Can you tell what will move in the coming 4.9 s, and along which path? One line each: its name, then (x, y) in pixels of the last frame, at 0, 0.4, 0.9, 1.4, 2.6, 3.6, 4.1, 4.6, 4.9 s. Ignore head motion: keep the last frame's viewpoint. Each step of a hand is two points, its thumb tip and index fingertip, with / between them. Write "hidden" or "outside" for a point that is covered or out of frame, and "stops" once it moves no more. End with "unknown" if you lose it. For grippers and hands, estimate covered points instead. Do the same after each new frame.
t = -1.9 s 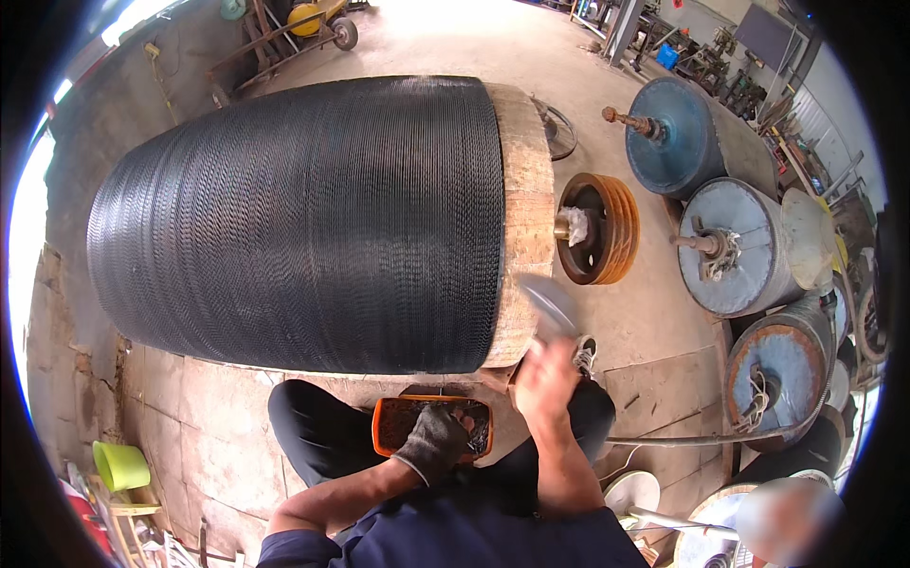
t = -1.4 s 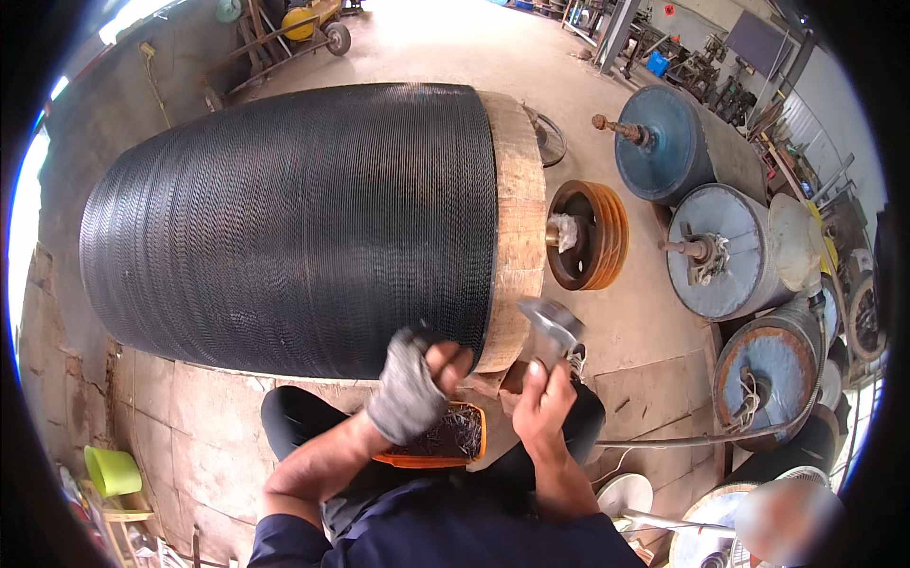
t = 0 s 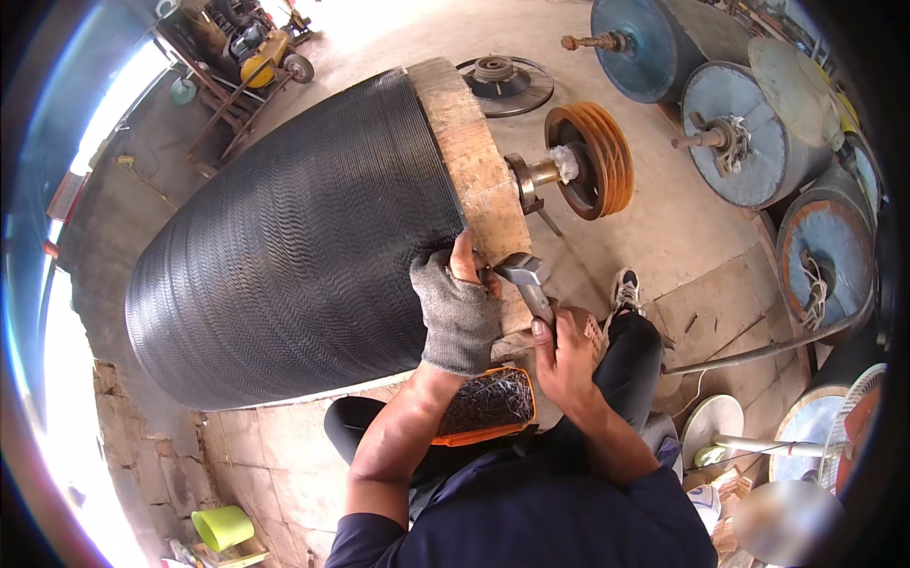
steel hammer: (526, 281) (522, 273) (594, 311) (533, 273) (593, 306) (541, 287) (523, 274) (525, 254) (522, 256)
large wooden roller wrapped in black toothed strip: (327, 244) (325, 246) (320, 248) (320, 248) (315, 252) (334, 250) (324, 250) (299, 253) (295, 257)
left hand: (479, 280)/(464, 232) (487, 281)/(460, 227) (516, 408)/(508, 398) (515, 408)/(507, 396) (403, 261)/(407, 226) (474, 288)/(474, 247) (483, 271)/(467, 223) (492, 262)/(454, 211) (513, 364)/(509, 339)
right hand: (537, 324)/(549, 319) (540, 320)/(549, 306) (554, 321)/(562, 319) (543, 313)/(554, 312) (557, 326)/(563, 322) (546, 329)/(555, 317) (538, 321)/(548, 306) (540, 303)/(552, 293) (541, 303)/(551, 291)

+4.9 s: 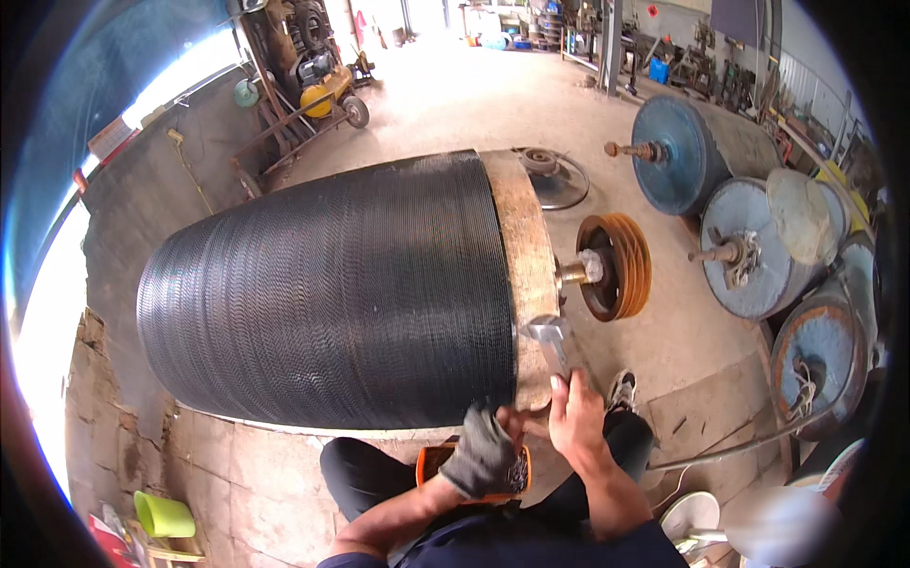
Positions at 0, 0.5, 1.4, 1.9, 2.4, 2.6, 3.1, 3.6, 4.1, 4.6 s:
steel hammer: (549, 341) (628, 390) (558, 348) (622, 384) (567, 344) (636, 405) (557, 375) (547, 358) (544, 362) (587, 387)
large wooden roller wrapped in black toothed strip: (348, 291) (348, 291) (350, 302) (357, 298) (361, 297) (370, 292) (378, 298) (377, 295) (367, 296) (367, 296)
left hand: (518, 437)/(521, 414) (516, 493)/(513, 475) (454, 328)/(463, 304) (450, 325)/(462, 300) (448, 318)/(454, 291) (439, 307)/(449, 284) (504, 358)/(514, 333) (513, 353)/(515, 310) (500, 453)/(500, 429) (496, 470)/(488, 471)
right hand: (558, 384)/(568, 375) (576, 393)/(581, 390) (561, 385)/(567, 385) (582, 406)/(582, 402) (563, 382)/(570, 384) (575, 400)/(579, 390) (556, 415)/(567, 404) (554, 397)/(567, 383) (558, 399)/(564, 387) (572, 411)/(574, 400)

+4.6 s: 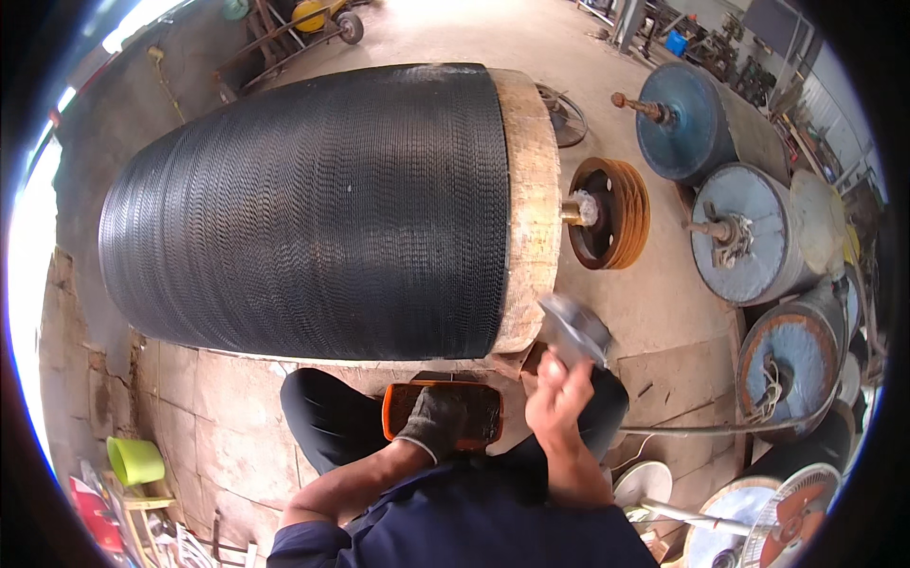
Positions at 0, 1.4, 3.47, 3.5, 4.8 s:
steel hammer: (572, 335) (547, 320) (553, 318) (566, 323) (625, 405)
large wooden roller wrapped in black toothed strip: (330, 212) (342, 215) (335, 240) stops
left hand: (460, 411)/(452, 411) (441, 270)/(466, 241) (483, 434)/(474, 421) (484, 434)/(475, 420) (437, 287)/(451, 262)
right hand: (552, 360)/(554, 348) (538, 351)/(547, 353) (551, 357)/(557, 361) (556, 361)/(559, 363) (562, 376)/(560, 375)

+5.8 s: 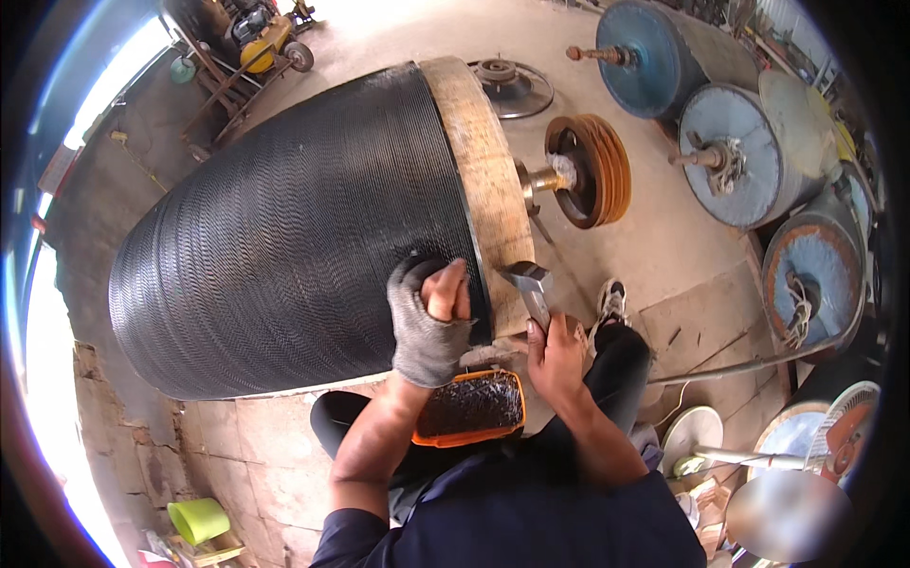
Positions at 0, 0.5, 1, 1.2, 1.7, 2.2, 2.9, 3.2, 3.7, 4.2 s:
steel hammer: (529, 287) (522, 283) (529, 278) (544, 286) (558, 297) (644, 377) (629, 352) (586, 315) (542, 273) (604, 351)
left hand: (453, 282)/(459, 259) (481, 286)/(472, 237) (487, 297)/(464, 244) (497, 371)/(493, 356) (516, 414)/(507, 398) (508, 403)/(500, 398) (420, 253)/(425, 223) (419, 255)/(426, 224) (414, 242)/(416, 211) (404, 223)/(400, 196)
right hand: (530, 323)/(545, 317) (532, 325)/(541, 314) (546, 320)/(553, 306) (542, 329)/(547, 318) (556, 339)/(555, 332) (566, 354)/(563, 341) (561, 348)/(567, 345) (551, 336)/(555, 332) (541, 318)/(551, 314) (540, 332)/(548, 314)

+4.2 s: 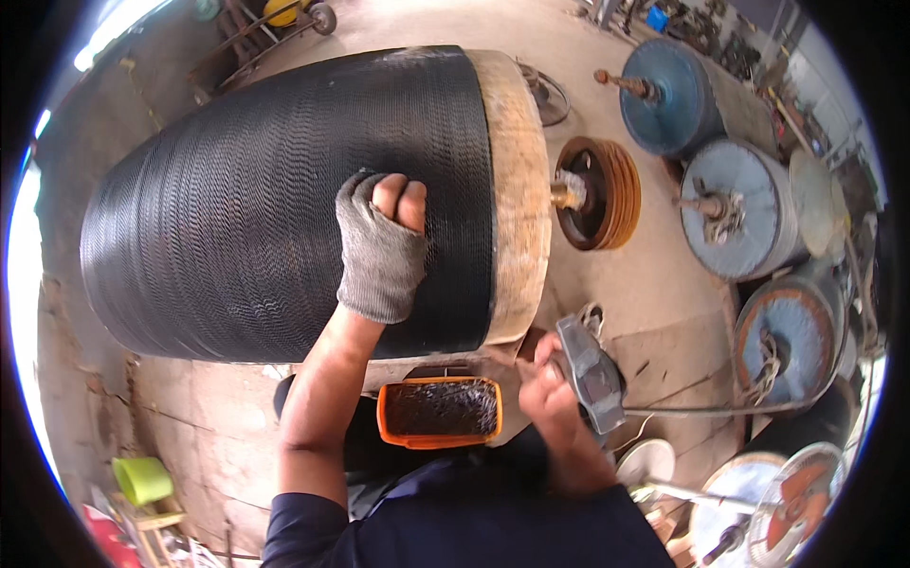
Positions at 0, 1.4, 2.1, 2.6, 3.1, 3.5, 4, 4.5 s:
steel hammer: (587, 375) (520, 288) (535, 292) (616, 369) (594, 341) (558, 303) (562, 305) (592, 361)
large wooden roller wrapped in black toothed strip: (317, 203) (318, 212) (306, 218) (306, 218) (306, 218) (309, 221) (304, 223) (313, 214)
left hand: (411, 209)/(416, 180) (488, 293)/(480, 234) (471, 413)/(464, 403) (482, 407)/(470, 403) (470, 369)/(476, 354) (416, 246)/(433, 219) (413, 236)/(428, 204) (403, 219)/(417, 185)
right hand: (526, 345)/(537, 329) (531, 336)/(541, 320) (536, 339)/(547, 336) (571, 375)/(565, 356) (546, 349)/(553, 347) (540, 341)/(547, 334) (545, 340)/(546, 335) (534, 339)/(548, 328)

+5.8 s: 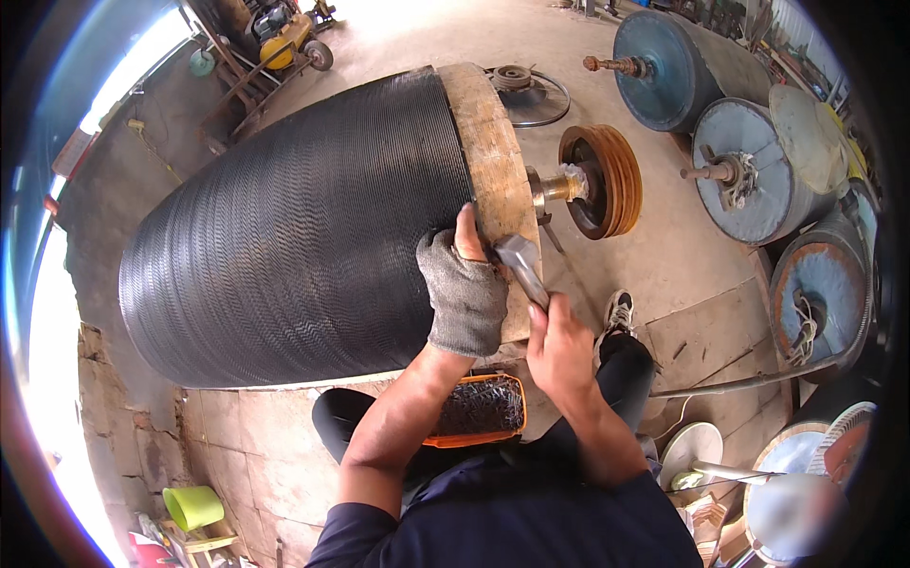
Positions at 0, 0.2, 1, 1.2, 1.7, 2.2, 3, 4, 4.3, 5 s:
steel hammer: (522, 266) (549, 278) (530, 252) (622, 305) (568, 262) (558, 265) (535, 295) (578, 300) (559, 294) (555, 299)
left hand: (495, 269)/(462, 210) (498, 314)/(473, 267) (520, 412)/(509, 403) (514, 405)/(506, 396) (423, 281)/(425, 252) (404, 246)/(408, 220) (481, 283)/(477, 245) (508, 414)/(504, 402) (507, 419)/(497, 406) (517, 419)/(510, 406)
right hand: (535, 314)/(547, 302) (543, 313)/(556, 298) (546, 301)/(555, 304) (581, 334)/(577, 317) (553, 302)/(562, 307) (557, 312)/(559, 311) (543, 334)/(553, 330) (564, 332)/(564, 321) (555, 333)/(552, 333) (548, 337)/(553, 336)

